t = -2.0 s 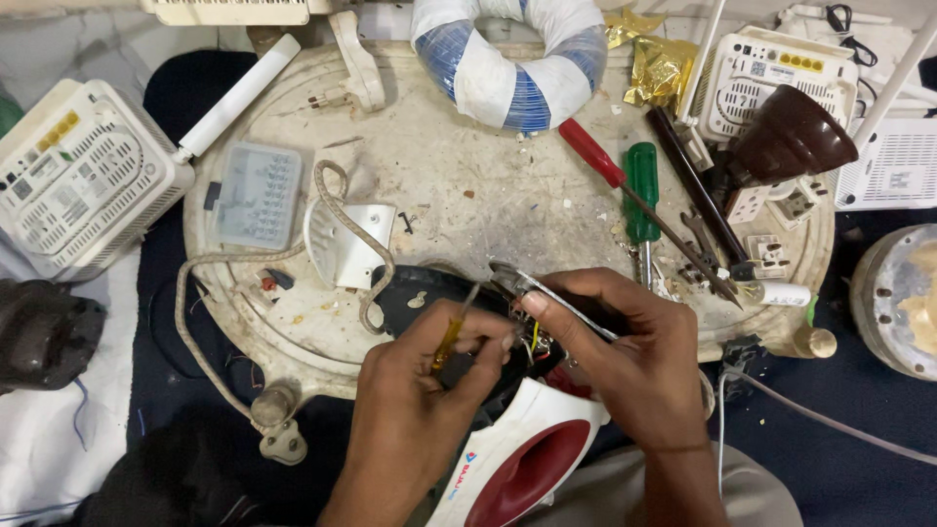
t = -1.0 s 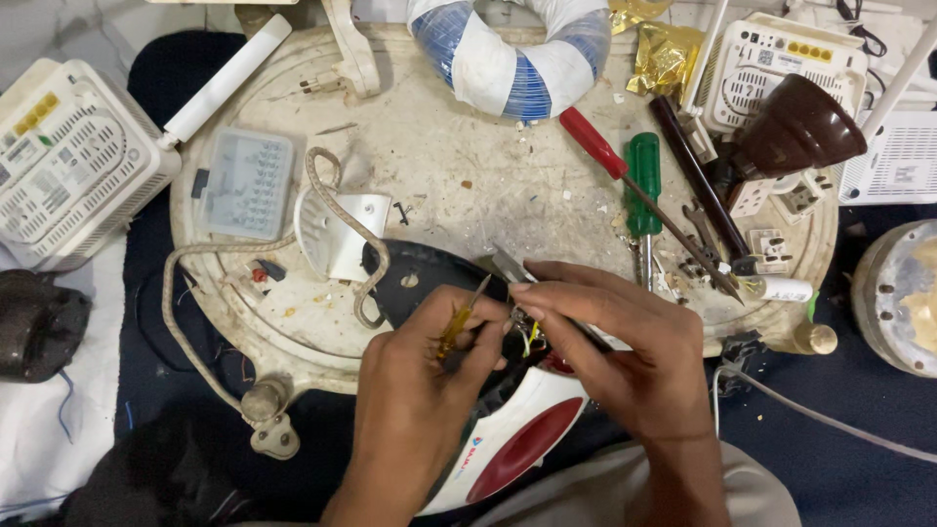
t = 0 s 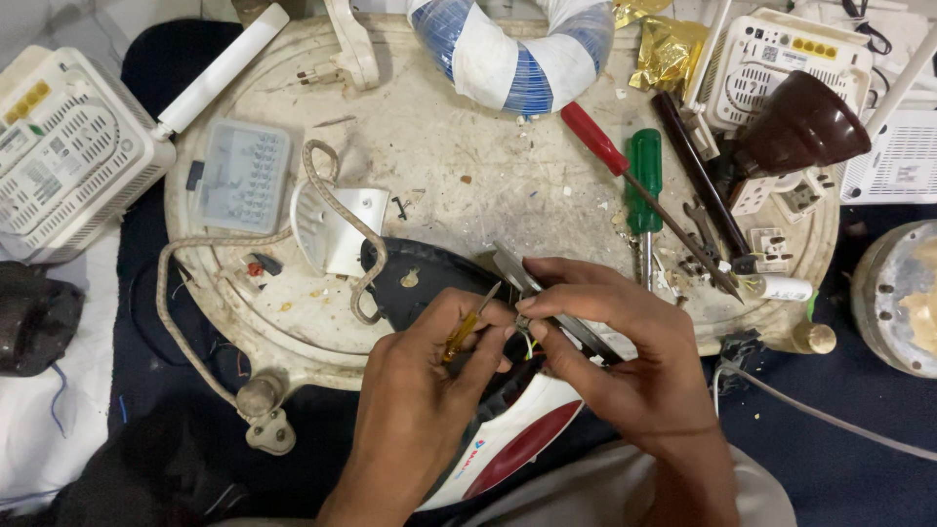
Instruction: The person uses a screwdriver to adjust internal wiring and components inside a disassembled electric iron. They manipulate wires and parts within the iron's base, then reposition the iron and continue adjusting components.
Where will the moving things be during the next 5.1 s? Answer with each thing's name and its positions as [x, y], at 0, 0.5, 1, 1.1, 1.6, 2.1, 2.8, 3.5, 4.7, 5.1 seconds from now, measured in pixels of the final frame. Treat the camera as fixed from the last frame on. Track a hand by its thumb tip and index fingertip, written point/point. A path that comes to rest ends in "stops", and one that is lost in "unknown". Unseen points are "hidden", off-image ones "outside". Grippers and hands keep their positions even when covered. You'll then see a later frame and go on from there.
yellow tester screwdriver: [466, 325] [458, 325] [430, 322] [425, 321] [411, 326] [425, 339] [493, 367] [490, 344] [440, 327] [469, 342]
metal iron soleplate: [549, 303] [539, 302] [535, 301] stops
left hand: [503, 332]/[500, 320] [495, 335]/[497, 326] [482, 338]/[487, 319] [481, 340]/[486, 323] [475, 343]/[478, 318] [486, 350]/[487, 332] [488, 364]/[488, 327] [496, 348]/[482, 327] [491, 334]/[478, 319] [491, 337]/[481, 317]
right hand: [536, 339]/[532, 303] [534, 338]/[530, 310] [528, 341]/[527, 313] [527, 340]/[527, 312] [521, 338]/[513, 306] [522, 335]/[509, 302] [514, 335]/[502, 303] [529, 340]/[514, 311] stops

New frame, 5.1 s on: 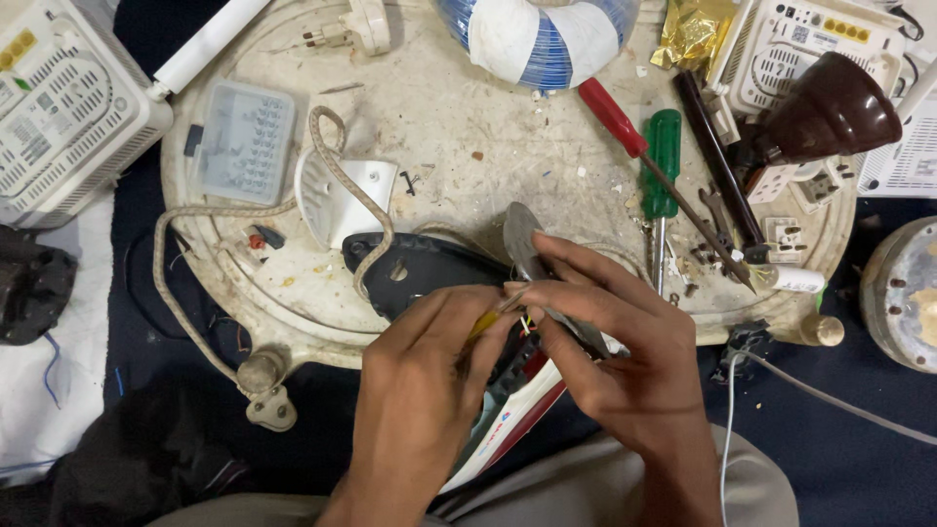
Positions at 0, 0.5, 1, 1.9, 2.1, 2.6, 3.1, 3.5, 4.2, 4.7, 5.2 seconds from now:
yellow tester screwdriver: [485, 321] [412, 297] [440, 325] [473, 302] [491, 333] [471, 313] [495, 330] [549, 364] [632, 409] [606, 409] [573, 366]
metal iron soleplate: [549, 281] [552, 277] [557, 274] [553, 281] [554, 280] [556, 279] [553, 281] [550, 278] [546, 269] [555, 278] [563, 302]
white, red and black iron body: [492, 369] [489, 367] [491, 372] [493, 376] [497, 376] [497, 379] [496, 380] [499, 377] [491, 354] [480, 358] [466, 395]
left hand: [508, 316]/[498, 295] [477, 328]/[457, 266] [456, 340]/[439, 295] [492, 333]/[474, 266] [518, 355]/[497, 296] [532, 318]/[477, 280] [547, 331]/[501, 299] [552, 355]/[537, 322] [587, 396]/[624, 346] [620, 423]/[683, 418] [633, 461]/[670, 434]
right hand: [539, 321]/[532, 284] [539, 318]/[529, 280] [539, 296]/[551, 243] [534, 294]/[529, 235] [536, 294]/[530, 235] [530, 297]/[526, 234] [526, 300]/[524, 234] [533, 296]/[519, 233] [532, 296]/[526, 234] [533, 308]/[530, 238] [519, 347]/[523, 199]

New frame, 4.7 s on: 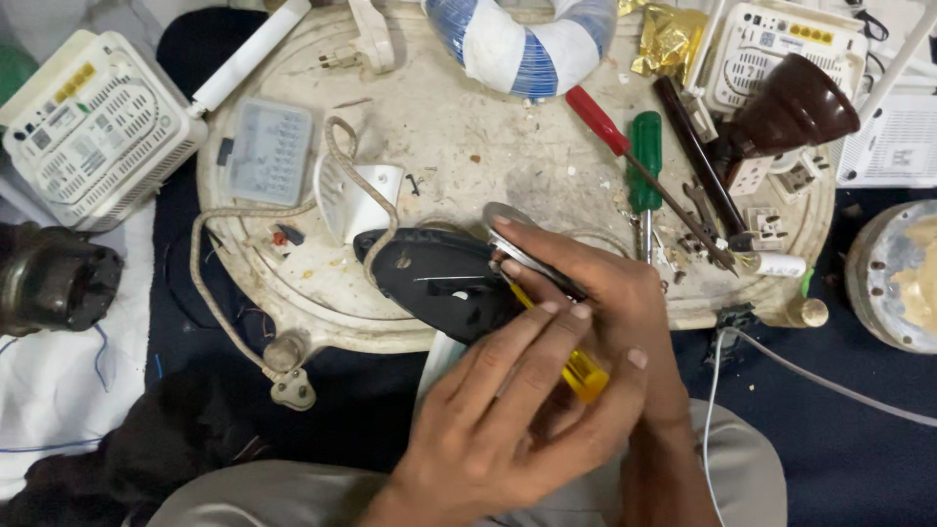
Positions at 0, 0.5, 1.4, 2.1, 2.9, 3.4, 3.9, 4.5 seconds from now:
yellow tester screwdriver: [568, 359] [543, 326] [553, 338] [535, 340] [544, 335] [549, 336] [543, 325] [527, 321]
metal iron soleplate: [533, 258] [519, 259] [534, 263] [524, 260] [523, 260] [511, 254] [524, 255] [531, 264]
white, red and black iron body: [468, 329] [443, 336] [459, 339] [444, 337] [446, 336] [434, 329] [446, 329] [459, 334]
left hand: [582, 373]/[629, 360] [595, 405]/[622, 376] [587, 384]/[578, 344] [602, 421]/[606, 375] [630, 411]/[588, 354] [621, 429]/[615, 360] [640, 413]/[621, 353] [605, 415]/[627, 368]
right hand: [516, 286]/[508, 222] [480, 291]/[489, 181] [521, 287]/[517, 230] [599, 329]/[561, 260] [589, 323]/[555, 257] [515, 237]/[487, 199] [593, 320]/[548, 258] [527, 298]/[519, 241]

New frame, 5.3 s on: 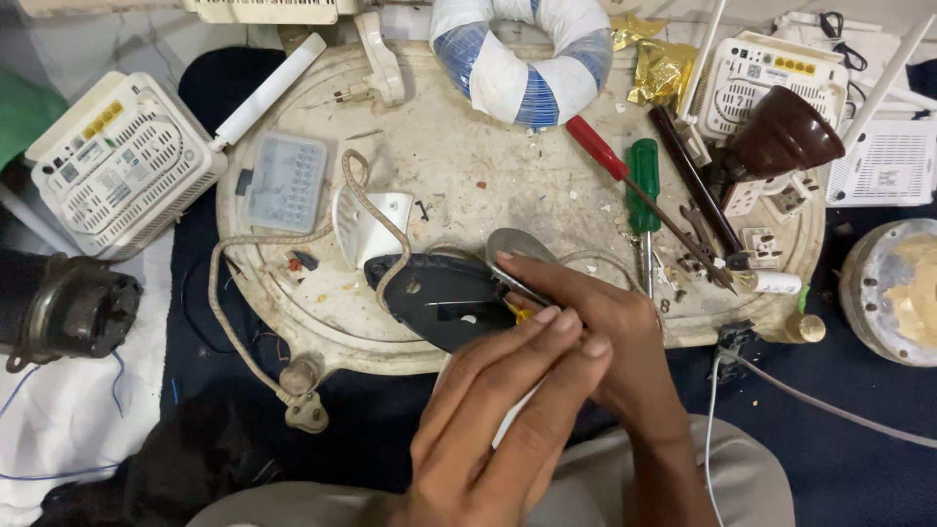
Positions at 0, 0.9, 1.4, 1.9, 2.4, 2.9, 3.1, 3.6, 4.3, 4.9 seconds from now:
yellow tester screwdriver: [524, 315] [545, 357] [563, 340] [558, 337] [554, 333] hidden hidden hidden [549, 301] [534, 312]
metal iron soleplate: [526, 274] [534, 280] [530, 272] [529, 268] [519, 257] [510, 237] [510, 236] [503, 238] [516, 241] [519, 247]
white, red and black iron body: [468, 344] [478, 347] [466, 318] [457, 301] [501, 372] [500, 369] stops
left hand: [572, 381]/[592, 345] [581, 385]/[592, 352] [568, 373]/[574, 343] [562, 387]/[588, 338] [528, 348]/[553, 304] [548, 328]/[564, 284] [559, 342]/[581, 300] [560, 336]/[561, 303] [572, 345]/[581, 314] [583, 357]/[594, 322]
right hand: [522, 309]/[510, 257] [521, 308]/[511, 252] [531, 306]/[513, 251] [522, 311]/[513, 254] [538, 305]/[518, 249] [541, 308]/[537, 260] [534, 307]/[536, 275] [526, 311]/[524, 270] [529, 305]/[531, 259] [523, 306]/[517, 250]

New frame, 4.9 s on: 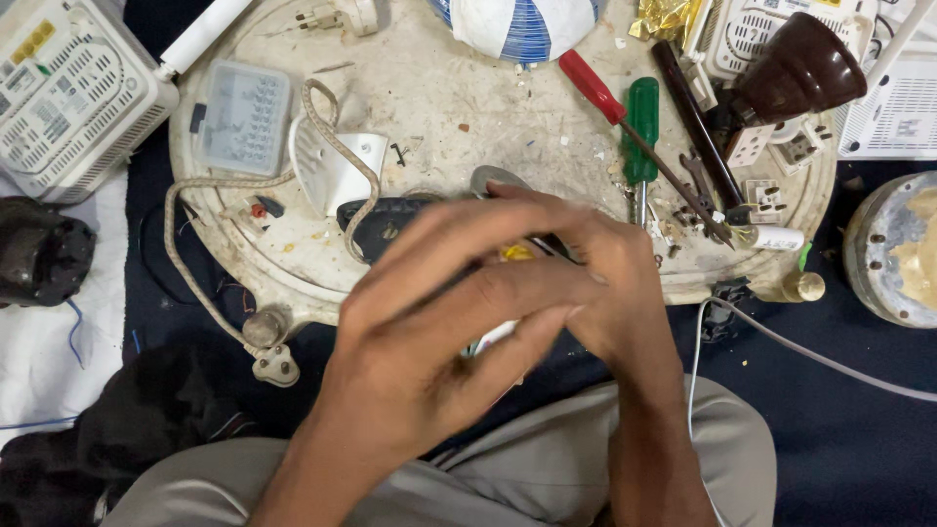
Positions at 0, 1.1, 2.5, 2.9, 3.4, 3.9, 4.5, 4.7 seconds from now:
yellow tester screwdriver: [515, 253] hidden [501, 251] [512, 241] [478, 211] [497, 236] [519, 267] [576, 294]
metal iron soleplate: [507, 187] [495, 186] [498, 184] [566, 247] [545, 226] [518, 202] [487, 173] [490, 184]
white, red and black iron body: [476, 319] [470, 316] [473, 313] [469, 313] [467, 310] [476, 315] [438, 255] [402, 224]
left hand: [571, 307]/[586, 265] [557, 307]/[561, 257] [556, 307]/[572, 257] [519, 267]/[528, 232] [472, 215]/[480, 181] [538, 279]/[566, 224] [587, 335]/[605, 281] [590, 338]/[608, 273]
right hand: [508, 254]/[505, 191] [503, 251]/[504, 192] [515, 250]/[516, 188] [520, 246]/[518, 211] [510, 233]/[516, 185] [539, 253]/[527, 210] [533, 247]/[521, 200] [505, 238]/[503, 184]

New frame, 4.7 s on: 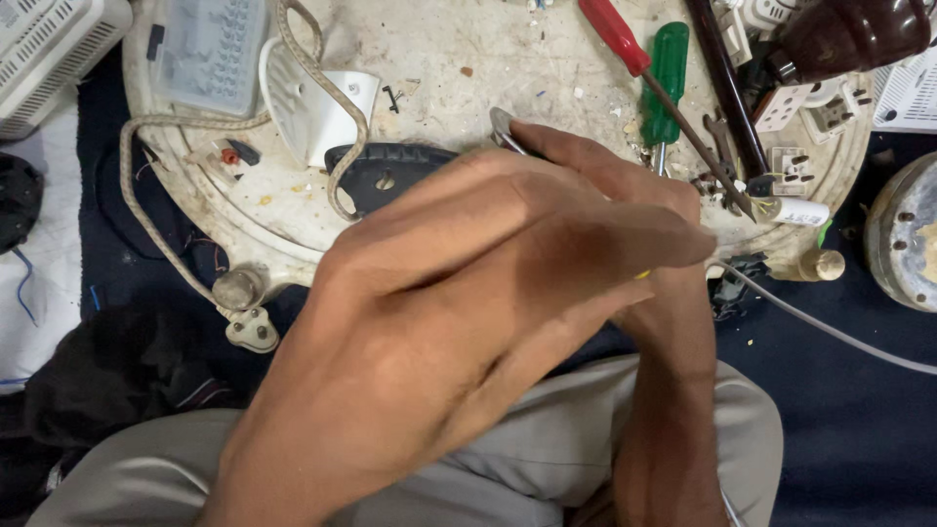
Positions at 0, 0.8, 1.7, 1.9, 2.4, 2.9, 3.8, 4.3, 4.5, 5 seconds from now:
yellow tester screwdriver: [641, 274] hidden [619, 279] [638, 297] [600, 273] [612, 306] [399, 222] [317, 177] [356, 217] [380, 222]
metal iron soleplate: [509, 133] [518, 148] [545, 158] [544, 153] [555, 153] [559, 161] [566, 161] [576, 143] [573, 142] [569, 148]
white, red and black iron body: [403, 179] [440, 208] [463, 234] [459, 232] [466, 231] [466, 230] [482, 279] [471, 258] [469, 258] [481, 267]
left hand: [654, 329]/[695, 248] [635, 331]/[678, 267] [615, 283]/[639, 243] [620, 304]/[660, 262] [601, 271]/[624, 224] [588, 306]/[629, 258] [403, 236]/[379, 174] [351, 158]/[354, 149] [412, 194]/[369, 191] [440, 200]/[374, 178]
right hand: [525, 200]/[524, 135] [569, 174]/[514, 135] [539, 210]/[526, 129] [532, 206]/[524, 134] [549, 210]/[537, 126] [554, 223]/[538, 133] [549, 201]/[549, 132] [582, 167]/[592, 104] [603, 166]/[623, 106] [612, 203]/[646, 136]

